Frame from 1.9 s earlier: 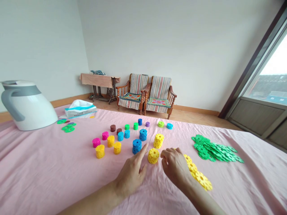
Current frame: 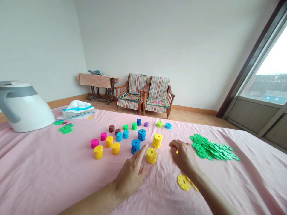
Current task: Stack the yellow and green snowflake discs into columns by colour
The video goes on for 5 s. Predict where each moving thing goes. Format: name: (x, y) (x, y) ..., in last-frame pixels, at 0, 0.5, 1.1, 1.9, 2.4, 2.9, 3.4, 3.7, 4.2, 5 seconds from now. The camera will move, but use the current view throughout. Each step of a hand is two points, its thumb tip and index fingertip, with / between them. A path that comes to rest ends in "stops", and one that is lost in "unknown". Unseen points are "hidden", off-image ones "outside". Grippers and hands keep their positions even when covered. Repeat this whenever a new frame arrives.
yellow snowflake disc: hidden (174, 151) (171, 150) (164, 152) (150, 158) (158, 148) (152, 152) stops
left hand: (143, 167)/(148, 144) (142, 167)/(148, 145) (142, 167)/(148, 145) (148, 162)/(148, 163) (147, 155)/(144, 164) (145, 154)/(142, 162) (145, 155)/(142, 162) stops
right hand: (174, 149)/(169, 148) (174, 152)/(176, 150) (172, 152)/(173, 149) (165, 149)/(164, 149) (152, 167)/(149, 153) (156, 153)/(158, 145) (151, 157)/(153, 150) (152, 156)/(152, 150) (165, 146)/(164, 145) (178, 152)/(176, 155)

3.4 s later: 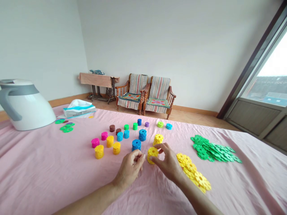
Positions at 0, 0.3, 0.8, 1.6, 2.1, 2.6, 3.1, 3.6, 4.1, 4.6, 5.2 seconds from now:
yellow snowflake disc: (180, 156) (180, 156) (181, 155) (182, 152) (162, 162) (150, 162) (158, 148) (152, 152) stops
yellow snowflake disc: hidden hidden hidden (179, 162) (179, 162) (179, 162) (179, 162) (179, 162) (178, 164) (177, 165) (151, 162)
left hand: (146, 155)/(142, 163) (146, 156)/(143, 163) (147, 156)/(143, 163) (147, 157)/(143, 164) (150, 159)/(146, 166) (150, 158)/(148, 166) (146, 152)/(144, 161) (146, 153)/(145, 161) (146, 153)/(144, 162) (147, 154)/(145, 163) (151, 159)/(148, 166)
right hand: (152, 157)/(154, 150) (152, 157)/(153, 150) (166, 147)/(165, 146) (179, 153)/(177, 156) (161, 156)/(159, 160) (152, 171)/(147, 157) (156, 154)/(157, 145) (152, 156)/(152, 148) (162, 150)/(160, 147) (179, 165)/(176, 161) (154, 168)/(149, 158)

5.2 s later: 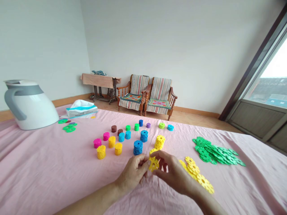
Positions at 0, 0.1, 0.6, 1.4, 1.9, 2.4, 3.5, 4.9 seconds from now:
yellow snowflake disc: (153, 164) (153, 164) (160, 149) (155, 153) (155, 153) (155, 153) (155, 153) hidden
yellow snowflake disc: hidden hidden hidden hidden hidden hidden (158, 144) (155, 152)
left hand: (153, 160)/(150, 167) (152, 159)/(150, 167) (148, 152)/(146, 162) (148, 154)/(147, 163) (152, 177)/(153, 182) (177, 191)/(181, 188) (161, 150)/(163, 141) (197, 202)/(190, 185)
right hand: (156, 169)/(151, 159) (156, 172)/(150, 159) (159, 155)/(159, 146) (156, 155)/(156, 149) (186, 145)/(187, 147) (190, 146)/(189, 148) stops

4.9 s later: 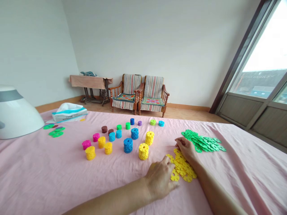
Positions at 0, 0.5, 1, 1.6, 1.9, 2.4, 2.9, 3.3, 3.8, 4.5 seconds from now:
yellow snowflake disc: (174, 175) (168, 181) (165, 175) (144, 145) (144, 146) (144, 146) (143, 146) (143, 146) (143, 146) hidden
yellow snowflake disc: (170, 158) (170, 158) (170, 158) (170, 158) (170, 158) (170, 158) (170, 158) (171, 160) (164, 156) (145, 145)
left hand: (181, 188)/(176, 174) (171, 192)/(169, 177) (166, 187)/(166, 170) (143, 150)/(145, 144) (143, 151)/(145, 145) (143, 150)/(146, 144) (171, 167)/(171, 161) (173, 166)/(171, 159) (162, 161)/(164, 155) (144, 149)/(148, 143)

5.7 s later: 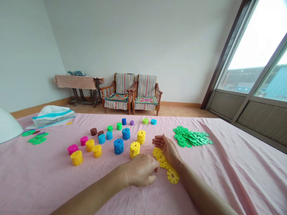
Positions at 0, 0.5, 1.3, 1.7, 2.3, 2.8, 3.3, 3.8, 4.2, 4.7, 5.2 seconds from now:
yellow snowflake disc: hidden hidden (158, 160) (161, 163) (159, 162) (159, 162) (159, 166) (157, 165) (158, 165) (158, 165) (158, 170)
left hand: (152, 177)/(156, 178) (154, 174)/(160, 172) (152, 180)/(161, 171) (150, 179)/(156, 175) (151, 178)/(159, 170) (151, 176)/(160, 168) (150, 177)/(156, 175) (151, 176)/(162, 171) (152, 175)/(167, 166) (151, 177)/(164, 167) (149, 175)/(161, 165)
right hand: (164, 133)/(157, 138) (176, 132)/(171, 137) (172, 133)/(169, 138) (171, 133)/(169, 138) (170, 135)/(168, 138) stops

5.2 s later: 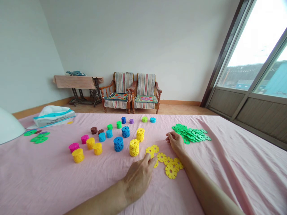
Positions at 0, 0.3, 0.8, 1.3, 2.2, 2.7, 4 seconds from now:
yellow snowflake disc: (149, 159) (149, 162) (150, 166) (148, 172) (145, 175) (139, 153) (135, 143)
left hand: (148, 171)/(159, 161) (147, 168)/(156, 156) (151, 170)/(155, 164) (152, 174)/(152, 171) (142, 184)/(144, 173) (138, 160)/(142, 151) (133, 146)/(135, 142)

